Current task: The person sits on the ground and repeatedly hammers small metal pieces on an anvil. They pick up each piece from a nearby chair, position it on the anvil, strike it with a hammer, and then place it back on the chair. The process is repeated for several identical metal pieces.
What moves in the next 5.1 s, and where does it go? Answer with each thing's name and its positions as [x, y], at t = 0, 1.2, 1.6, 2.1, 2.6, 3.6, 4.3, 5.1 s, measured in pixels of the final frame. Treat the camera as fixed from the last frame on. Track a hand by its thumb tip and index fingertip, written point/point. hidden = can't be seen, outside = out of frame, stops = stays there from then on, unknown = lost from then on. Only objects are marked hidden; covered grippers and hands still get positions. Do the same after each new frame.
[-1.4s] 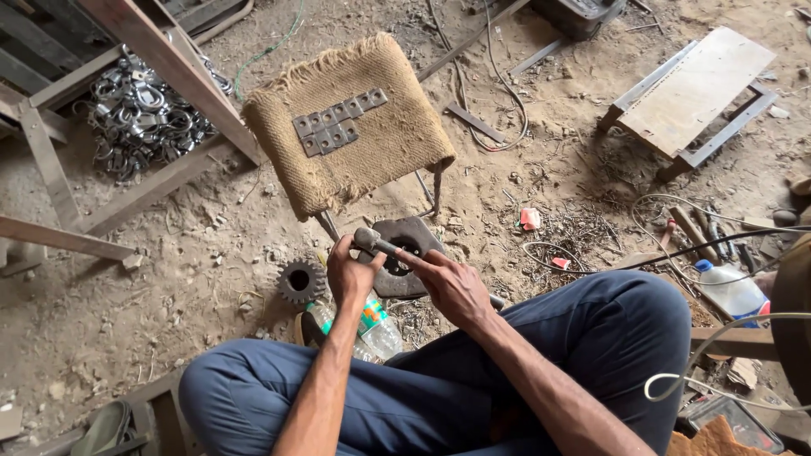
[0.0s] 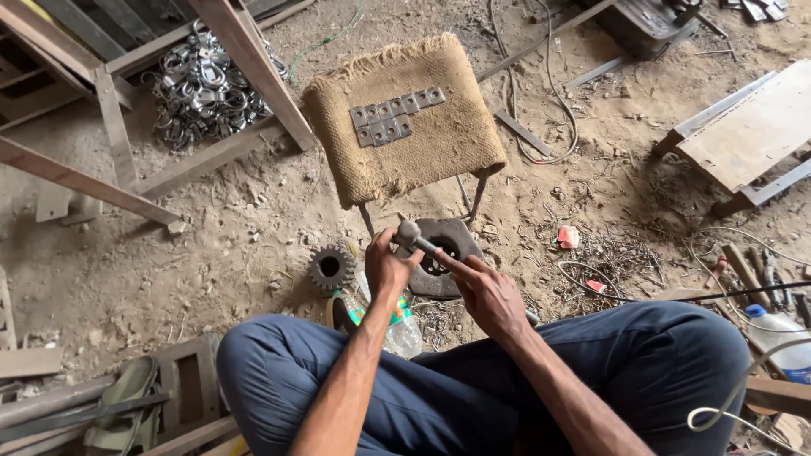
ball-peen hammer with dark handle: [433, 251] [456, 241] [458, 241] [454, 241] [456, 237] [469, 264] [459, 273] [456, 245]
small metal plate with hole: [399, 251] [404, 244] [399, 243] [397, 248] hidden hidden hidden [370, 210]
left hand: [421, 252]/[406, 243] [415, 251]/[405, 230] [403, 253]/[402, 235] [415, 244]/[399, 241] [356, 229]/[358, 229] [394, 266]/[393, 265] [396, 267]/[390, 267] [380, 207]/[377, 202]
right hand: [457, 278]/[439, 248] [471, 271]/[460, 243] [469, 266]/[461, 233] [469, 268]/[462, 238] [469, 268]/[457, 238] [479, 286]/[470, 250] [472, 303]/[461, 269] [465, 265]/[450, 231]

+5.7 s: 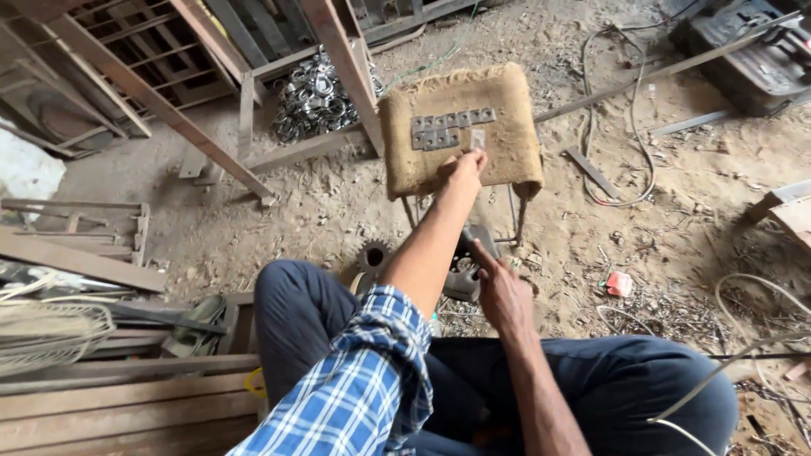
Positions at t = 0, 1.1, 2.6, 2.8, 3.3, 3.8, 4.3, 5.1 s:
ball-peen hammer with dark handle: [478, 250] [478, 255] [493, 285] stops
left hand: [481, 138]/[473, 141] [457, 142]/[464, 144] [464, 246]/[447, 233] stops
right hand: [481, 271]/[475, 239] [478, 271]/[476, 240] [485, 299]/[486, 256] [483, 298]/[485, 259] stops

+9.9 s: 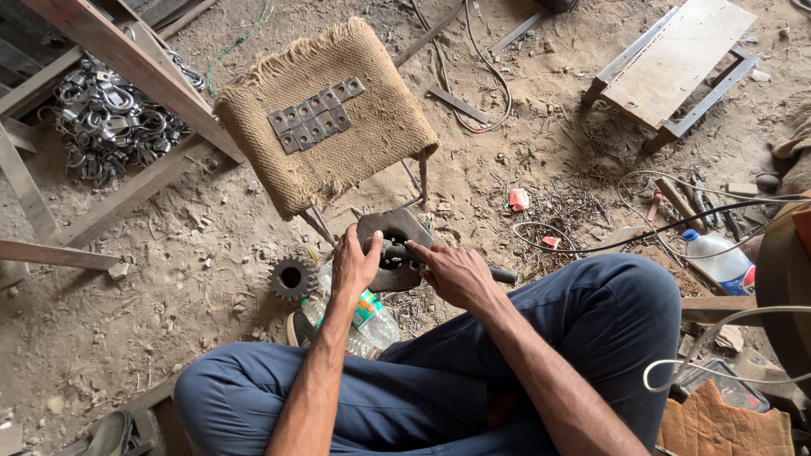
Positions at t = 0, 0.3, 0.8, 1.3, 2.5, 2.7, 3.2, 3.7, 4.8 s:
right hand: [422, 272]/[411, 239] [421, 273]/[409, 239] [422, 273]/[412, 240] [425, 272]/[413, 240] outside outside outside outside outside

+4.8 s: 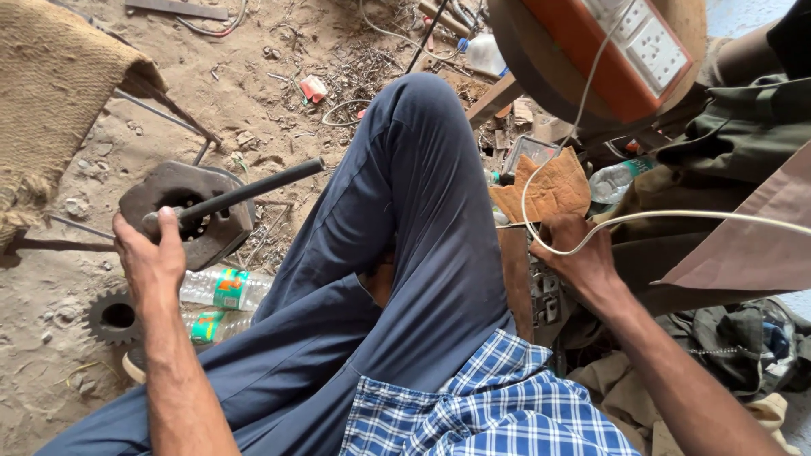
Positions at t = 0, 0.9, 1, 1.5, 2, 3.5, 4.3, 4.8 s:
ball-peen hammer with dark handle: [228, 200] [230, 198] [231, 198] [232, 196] [197, 201] [219, 195] [222, 195] [200, 155]
small metal plate with hole: hidden hidden hidden [500, 321] hidden [104, 210] [110, 218] [115, 213]
left hand: [169, 211]/[113, 214] [179, 217]/[113, 218] [180, 216]/[114, 217] [184, 215]/[115, 213] [116, 197]/[106, 183] [121, 205]/[95, 203] [116, 215]/[95, 210] [137, 200]/[88, 213]
right hand: [534, 239]/[548, 238] [552, 283]/[558, 260] [555, 285]/[561, 265] [499, 339]/[498, 328] [210, 178]/[196, 165] [225, 206]/[216, 185] [234, 197]/[216, 184] [212, 165]/[186, 144]

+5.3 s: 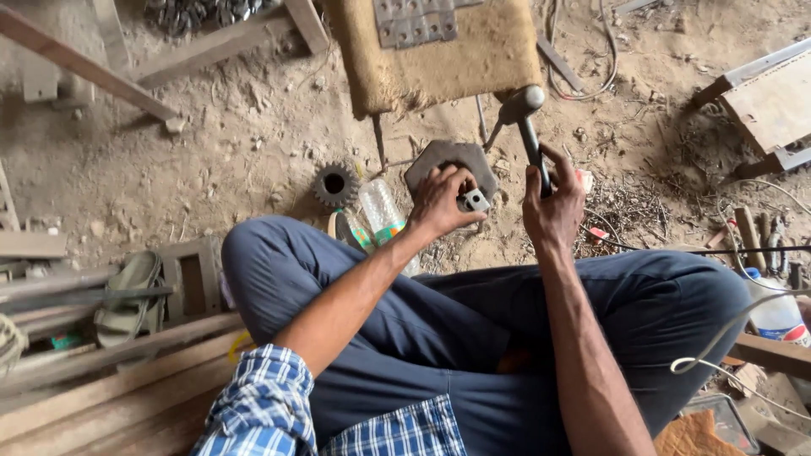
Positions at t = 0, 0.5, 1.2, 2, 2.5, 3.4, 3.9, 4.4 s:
ball-peen hammer with dark handle: [535, 152] [526, 160] [504, 168] [505, 169] [477, 161] [488, 167] [489, 166] [483, 161]
small metal plate with hole: [474, 201] [465, 197] [423, 162] [438, 158] [443, 157] [435, 146] stops
left hand: [482, 221]/[467, 188] [470, 209]/[464, 184] [431, 177]/[426, 151] [446, 174]/[436, 138] [427, 177]/[412, 148] [432, 134]/[424, 132] [443, 148]/[427, 122] [437, 165]/[417, 113]
right hand: [533, 172]/[544, 152] [519, 169]/[535, 150] [496, 179]/[511, 157] [504, 178]/[511, 152] [491, 186]/[477, 153] [495, 188]/[492, 158] [495, 187]/[493, 157] [490, 181]/[486, 148]

